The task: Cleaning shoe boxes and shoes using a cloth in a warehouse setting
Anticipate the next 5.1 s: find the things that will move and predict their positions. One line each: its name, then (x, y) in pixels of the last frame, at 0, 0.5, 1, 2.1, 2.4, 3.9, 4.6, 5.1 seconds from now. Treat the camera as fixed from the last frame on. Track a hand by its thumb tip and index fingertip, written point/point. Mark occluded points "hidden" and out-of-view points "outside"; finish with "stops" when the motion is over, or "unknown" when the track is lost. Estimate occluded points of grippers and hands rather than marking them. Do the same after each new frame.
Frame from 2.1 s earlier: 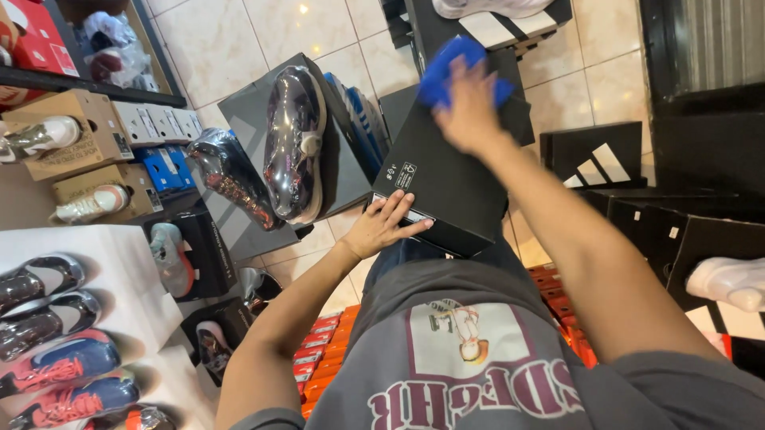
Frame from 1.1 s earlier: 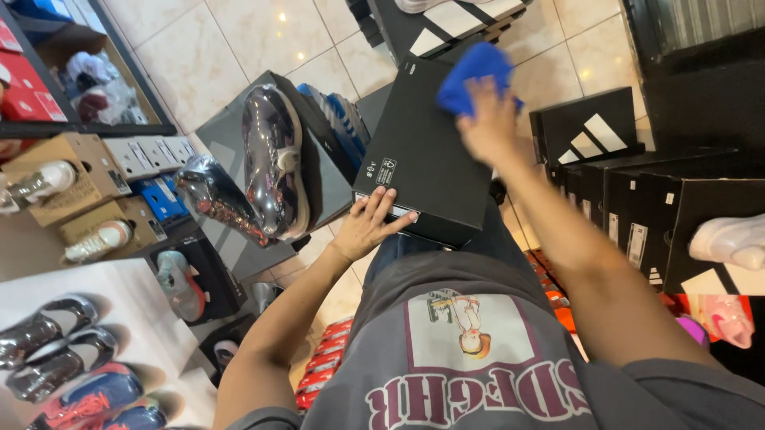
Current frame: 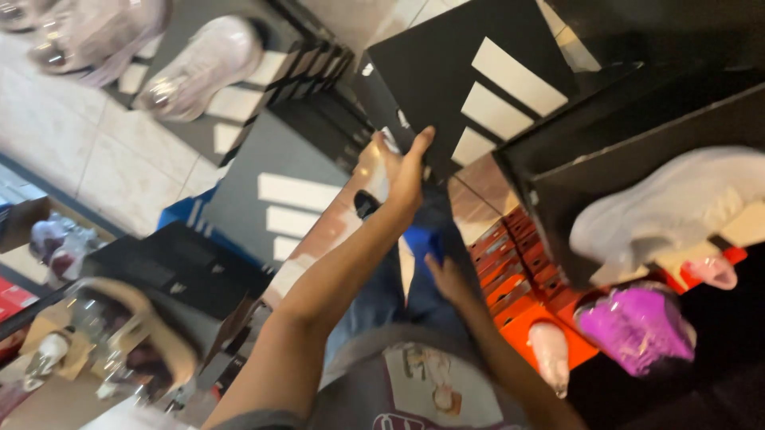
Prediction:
blue cleaning cloth: (422, 245) (414, 309) (423, 293) (217, 273) (291, 157) (360, 180) (160, 337) (180, 301)
black Adidas shoe box: (469, 90) (485, 69) (521, 110) stops
black Adidas shoe box: (281, 191) (281, 191) (281, 191) (281, 191) (281, 191) (348, 205) (324, 234) (313, 235)
left hand: (432, 131)/(387, 131) (459, 100)/(418, 99) (426, 183)/(417, 175) (284, 282)/(274, 271) (246, 289)/(232, 274) (216, 372)/(210, 375) (206, 377)/(221, 372) (204, 373)/(222, 363)
right hand: (429, 260)/(440, 271) (415, 319)/(420, 317) (433, 311)/(439, 315) (252, 310)/(215, 287) (307, 203)/(279, 171) (363, 227)/(378, 215) (202, 357)/(166, 323) (229, 322)/(186, 285)

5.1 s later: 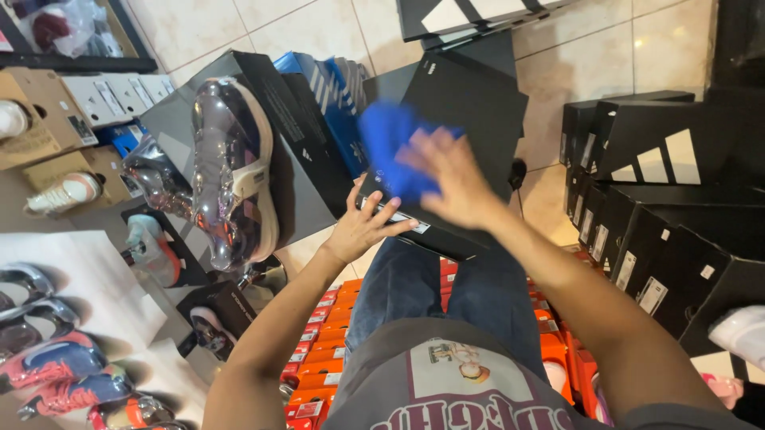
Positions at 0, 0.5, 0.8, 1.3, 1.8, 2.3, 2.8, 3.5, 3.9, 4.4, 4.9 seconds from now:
blue cleaning cloth: (398, 149) (427, 124) (699, 127) (554, 232) (538, 222) (750, 173) (686, 199) (695, 213) (516, 94) (526, 85) (548, 89)
black Adidas shoe box: (452, 153) (437, 144) (481, 147) (688, 133) (669, 110) (650, 104) (681, 127) (666, 172) stops
black Adidas shoe box: (385, 86) (385, 86) (385, 86) (385, 86) (385, 86) (385, 86) (385, 86) (385, 86) (385, 86) (385, 86) (411, 68)
left hand: (390, 220)/(420, 224) (394, 216)/(421, 215) (469, 222)/(475, 160) (687, 155)/(642, 100) (668, 105)/(636, 72) (640, 107)/(611, 83) (662, 133)/(632, 103) (440, 176)/(422, 165) (419, 157)/(409, 146) (418, 149)/(409, 136) (418, 136)/(413, 136)
right hand: (425, 193)/(418, 141) (441, 163)/(434, 118) (681, 171)/(674, 172) (562, 244)/(555, 253) (542, 239)/(537, 235) (734, 185)/outside (668, 217)/(719, 216) (662, 226)/(709, 226) (493, 114)/(517, 93) (499, 111)/(512, 89) (521, 124)/(539, 95)

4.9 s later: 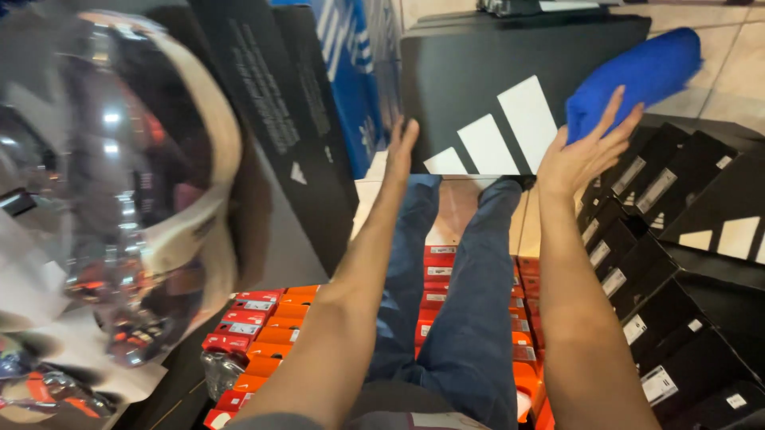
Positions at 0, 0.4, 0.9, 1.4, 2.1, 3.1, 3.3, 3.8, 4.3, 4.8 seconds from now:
blue cleaning cloth: (631, 81) (623, 69) (590, 71) (650, 181) (522, 153) (490, 160) (610, 108) (589, 261) (585, 240) (566, 178)
black Adidas shoe box: (502, 105) (496, 102) (477, 113) (561, 171) (591, 225) (595, 179) (631, 201) outside outside (696, 72)
left hand: (411, 125)/(403, 118) (401, 130)/(408, 128) (386, 129)/(372, 122) (484, 218)/(436, 151) (456, 259)/(490, 276) (462, 254)/(495, 258) (493, 263)/(522, 245) (655, 199)/(604, 147) outside/(748, 142) (435, 122)/(425, 99)
right hand: (568, 127)/(617, 90) (576, 115)/(628, 74) (551, 121)/(595, 102) (615, 189)/(625, 194) (541, 204)/(559, 144) (526, 207)/(515, 161) (598, 136)/(589, 140) (614, 243)/(586, 254) (584, 253)/(562, 253) (582, 192)/(591, 178)

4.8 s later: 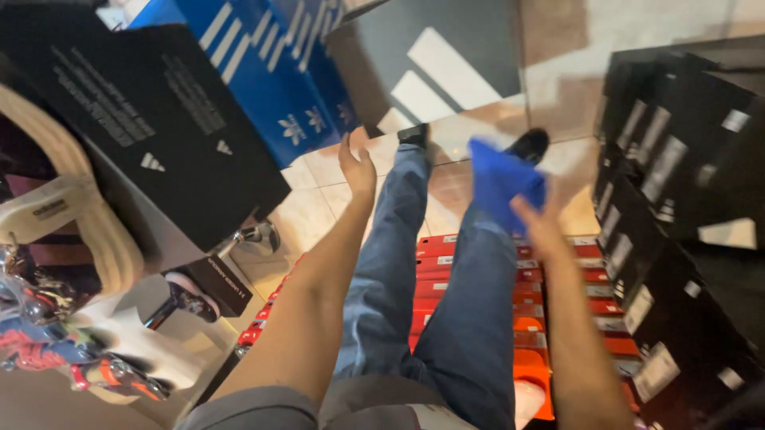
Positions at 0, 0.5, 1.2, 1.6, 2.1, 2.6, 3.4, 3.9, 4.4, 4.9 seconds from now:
blue cleaning cloth: (504, 185) (381, 75) (416, 62) (513, 35) (518, 100) (421, 82) (355, 55) (414, 55) (587, 227) (543, 198)
black Adidas shoe box: (430, 66) (430, 66) (430, 66) (413, 74) (415, 103) (376, 107) (388, 136) (374, 126) (480, 209) outside
left hand: (366, 150)/(352, 130) (373, 134)/(368, 123) (358, 109)/(353, 96) (340, 84)/(357, 84) (380, 144)/(327, 98) (370, 175)/(386, 174) (370, 200)/(390, 201) (365, 197)/(385, 193) (397, 260)/(351, 202) outside
right hand: (518, 199)/(537, 181) (383, 123)/(370, 79) (438, 99)/(419, 77) (489, 42)/(495, 46) (509, 104)/(510, 107) (424, 115)/(435, 106) (373, 93)/(362, 68) (423, 84)/(428, 69) (570, 229)/(561, 222) (557, 223)/(560, 227)

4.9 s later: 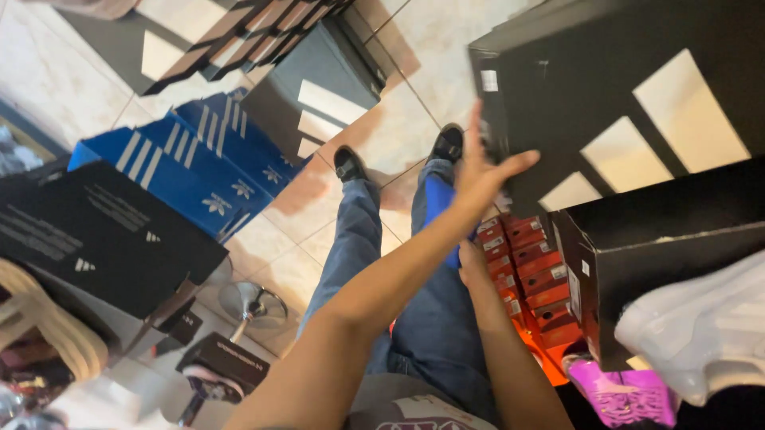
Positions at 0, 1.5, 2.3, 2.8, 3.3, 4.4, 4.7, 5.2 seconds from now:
blue cleaning cloth: (442, 209) (357, 147) (371, 148) (353, 211) (700, 282) (674, 195) (598, 241) (617, 273)
black Adidas shoe box: (622, 107) hidden hidden outside stops
black Adidas shoe box: (313, 96) (313, 96) (284, 179) (145, 286) hidden outside outside outside
left hand: (533, 155)/(472, 98) (291, 185)/(299, 187) (278, 202)/(291, 200) (312, 270)/(276, 251) outside (519, 328)/(570, 384) stops
right hand: (455, 223)/(470, 226) (352, 160)/(341, 141) (361, 156)/(373, 151) (353, 246)/(361, 216) (710, 321)/(682, 283) (653, 257)/(712, 201) (598, 295)/(646, 245) (603, 335)/(659, 268)

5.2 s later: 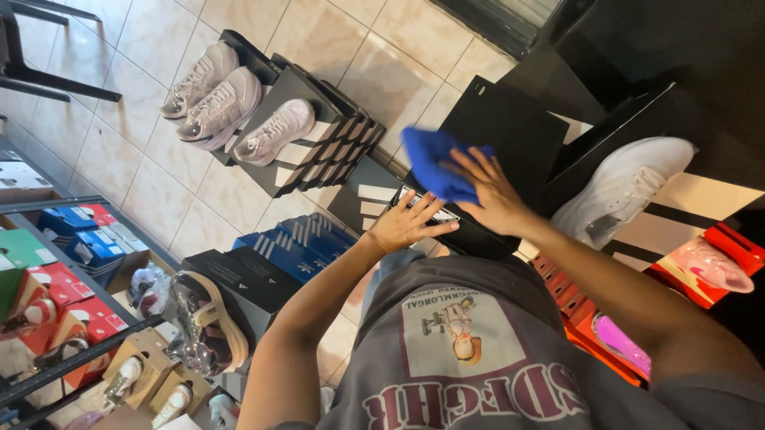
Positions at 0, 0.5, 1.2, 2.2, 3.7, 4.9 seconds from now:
blue cleaning cloth: (442, 164) (641, 91) (542, 217) (421, 239) (484, 203) (500, 93)
black Adidas shoe box: (490, 161) (456, 111) (541, 120) hidden (486, 119) hidden
black Adidas shoe box: (365, 199) (365, 199) (365, 199) (365, 199) (389, 242) (483, 146)
left hand: (424, 216)/(457, 225) (443, 163)/(402, 105) (469, 185)/(444, 180) (356, 291)/(361, 297) (358, 281)/(335, 277) (451, 217)/(419, 193)
right hand: (461, 197)/(459, 154) (658, 105)/(653, 103) (567, 226)/(553, 217) (418, 240)/(426, 237) (482, 224)/(494, 224) (503, 142)/(493, 110)

